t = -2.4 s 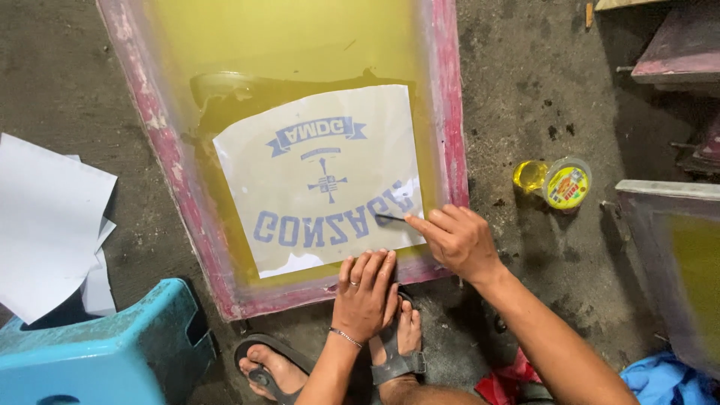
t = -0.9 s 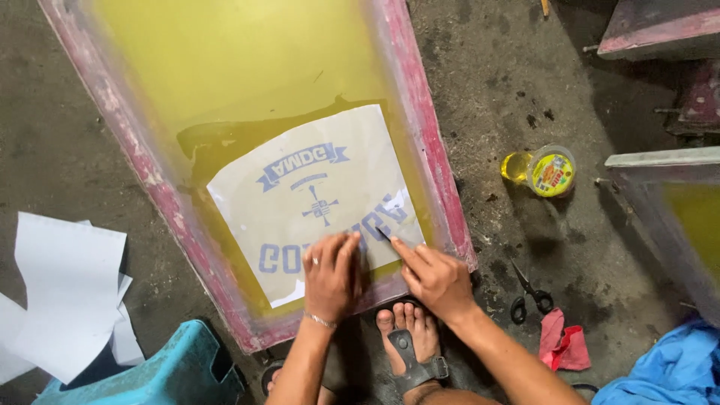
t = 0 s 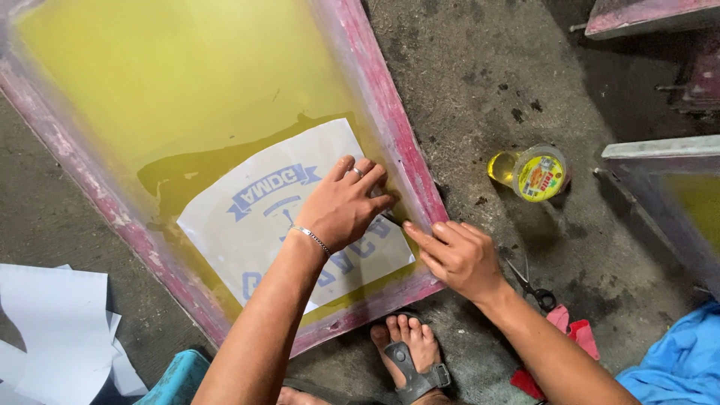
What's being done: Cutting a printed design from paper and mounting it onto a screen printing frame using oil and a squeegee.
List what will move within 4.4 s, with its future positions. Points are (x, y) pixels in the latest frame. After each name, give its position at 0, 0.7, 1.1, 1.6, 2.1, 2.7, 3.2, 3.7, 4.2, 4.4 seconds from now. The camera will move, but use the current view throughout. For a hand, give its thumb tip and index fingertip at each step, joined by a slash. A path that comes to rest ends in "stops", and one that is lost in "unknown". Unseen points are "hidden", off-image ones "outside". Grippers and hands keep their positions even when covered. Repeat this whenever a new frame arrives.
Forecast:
small black squeegee strip: (398, 223) (417, 220) (426, 220) (404, 257) (395, 244) (396, 230) (378, 215) (356, 243) (374, 224) (396, 209)
left hand: (382, 205)/(383, 203) (381, 204)/(380, 207) (385, 205)/(379, 209) (368, 220)/(378, 196) (343, 296)/(330, 276) (347, 302)/(337, 279) stops
right hand: (421, 246)/(406, 227) (424, 240)/(421, 222) (426, 232)/(428, 215) (402, 266)/(406, 248) (394, 248)/(398, 231) (398, 239)/(398, 222) (390, 236)/(377, 221) (374, 258)/(358, 242) (393, 247)/(377, 233) (410, 233)/(398, 218)

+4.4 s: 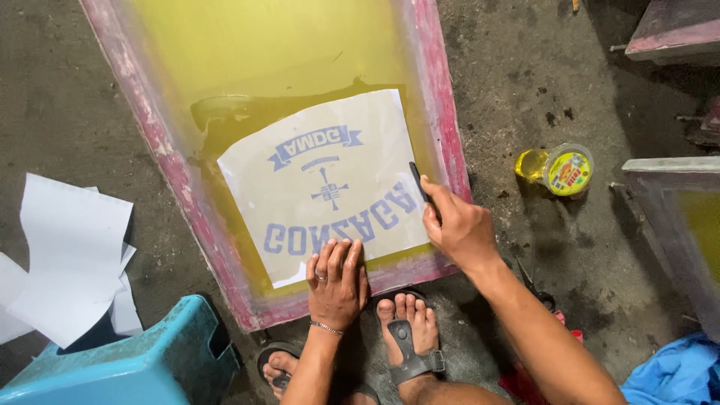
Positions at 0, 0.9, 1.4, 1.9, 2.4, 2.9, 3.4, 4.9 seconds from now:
small black squeegee strip: (422, 188) (402, 200) (411, 211) (410, 206) (402, 209) (367, 226) (339, 240) (290, 244)
left hand: (362, 267)/(359, 241) (362, 268)/(359, 242) (361, 267)/(358, 243) (360, 268)/(357, 244) (360, 269)/(357, 245) (305, 281)/(294, 261) (287, 288)/(273, 269) (277, 294)/(261, 276)
right hand: (431, 213)/(422, 196) (420, 223)/(409, 213) (428, 235)/(418, 221) (420, 223)/(410, 206) (414, 226)/(409, 216) (378, 239)/(373, 232) (346, 245)/(341, 238) (315, 247)/(298, 244)

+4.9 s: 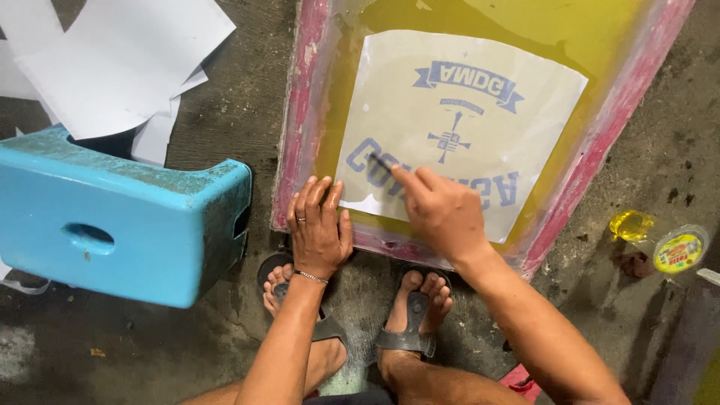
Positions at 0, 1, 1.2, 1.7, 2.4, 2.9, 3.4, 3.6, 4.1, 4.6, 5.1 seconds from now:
small black squeegee strip: (388, 170) (410, 210) (416, 206) (369, 191) (370, 194) (348, 206) (360, 154) (360, 143) (362, 135) (373, 69) (367, 65)
left hand: (345, 211)/(340, 184) (331, 230)/(313, 204) (330, 228)/(305, 204) (308, 227)/(298, 203) (309, 227)/(295, 203) (310, 227)/(294, 204) (329, 205)/(284, 189) (332, 203)/(283, 188) stops
right hand: (412, 188)/(396, 175) (404, 217)/(415, 219) (408, 215)/(415, 215) (367, 192)/(371, 198) (366, 192)/(371, 200) (361, 200)/(358, 204) (381, 168)/(369, 157) (383, 166)/(370, 155) (381, 149)/(369, 142) (398, 77)/(386, 76) (383, 92)/(375, 74)

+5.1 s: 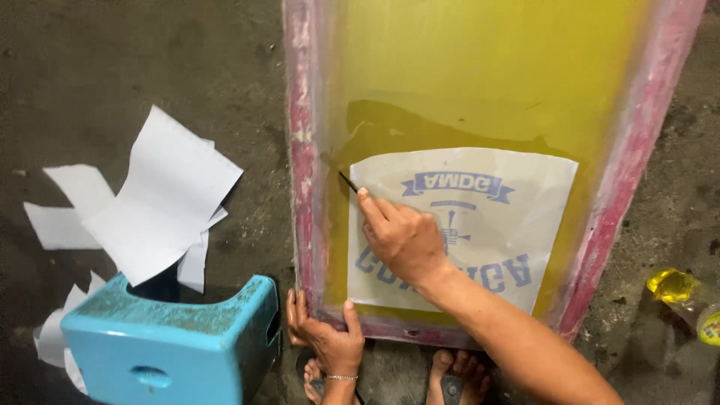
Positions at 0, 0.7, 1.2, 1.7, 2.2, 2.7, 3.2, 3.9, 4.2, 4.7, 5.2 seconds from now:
small black squeegee strip: (356, 189) (383, 176) (438, 171) (477, 175) (511, 180) (543, 191) (577, 206) (421, 283) (428, 298) (440, 312) (412, 297)
left hand: (346, 303)/(304, 294) (367, 197)/(375, 166) (371, 200)/(376, 164) (372, 200)/(376, 165) (373, 201)/(377, 165) (374, 201)/(377, 165) (371, 201)/(374, 165) stops
right hand: (374, 210)/(364, 194) (393, 201)/(386, 185) (443, 190)/(439, 179) (481, 194)/(479, 187) (514, 194)/(510, 190) (548, 202)/(547, 195) (566, 221)/(575, 210) (412, 288)/(421, 282) (426, 297)/(428, 296) (433, 309)/(436, 309) (421, 315)/(420, 302)

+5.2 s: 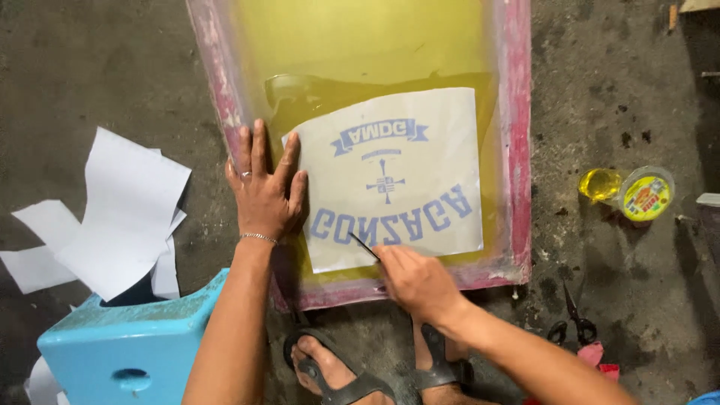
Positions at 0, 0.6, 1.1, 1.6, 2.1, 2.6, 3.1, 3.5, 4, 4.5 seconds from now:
small black squeegee strip: (369, 250) (394, 206) (428, 209) (468, 207) (410, 204) (443, 199) (491, 193) (404, 166) (472, 152) (338, 136)
right hand: (381, 264)/(378, 253) (400, 236)/(395, 218) (432, 227)/(427, 215) (468, 226)/(466, 212) (420, 229)/(419, 209) (445, 221)/(445, 207) (482, 209)/(491, 194) (414, 193)/(408, 169) (467, 171)/(472, 156) (355, 161)/(344, 137)

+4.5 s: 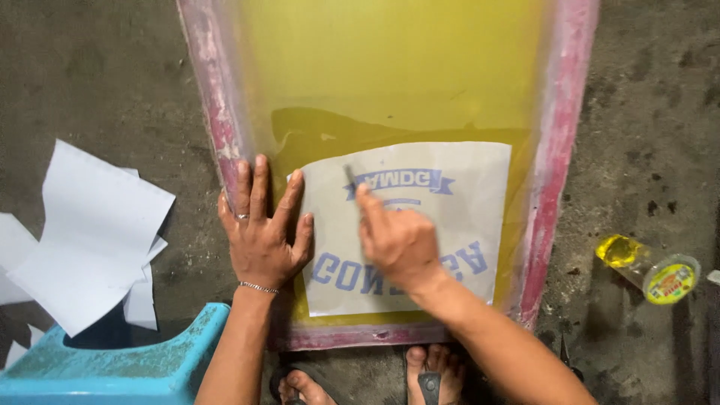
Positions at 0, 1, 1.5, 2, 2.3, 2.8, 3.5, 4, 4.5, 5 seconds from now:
small black squeegee strip: (353, 185) (324, 259) (311, 292) (352, 316) (376, 331) (399, 307) (454, 302) (472, 297) (466, 287) (462, 271)
left hand: (311, 214)/(303, 175) (305, 211)/(285, 172) (301, 211)/(274, 170) (302, 212)/(276, 169) (301, 212)/(276, 170) (331, 295)/(318, 261) stops
right hand: (371, 214)/(361, 187) (349, 295)/(330, 286) (337, 297)/(315, 290) (389, 306)/(366, 300) (401, 321)/(380, 318) (409, 335)/(403, 311) (448, 322)/(451, 308) (467, 316)/(469, 302) (465, 309)/(466, 295) (467, 293)/(469, 278)

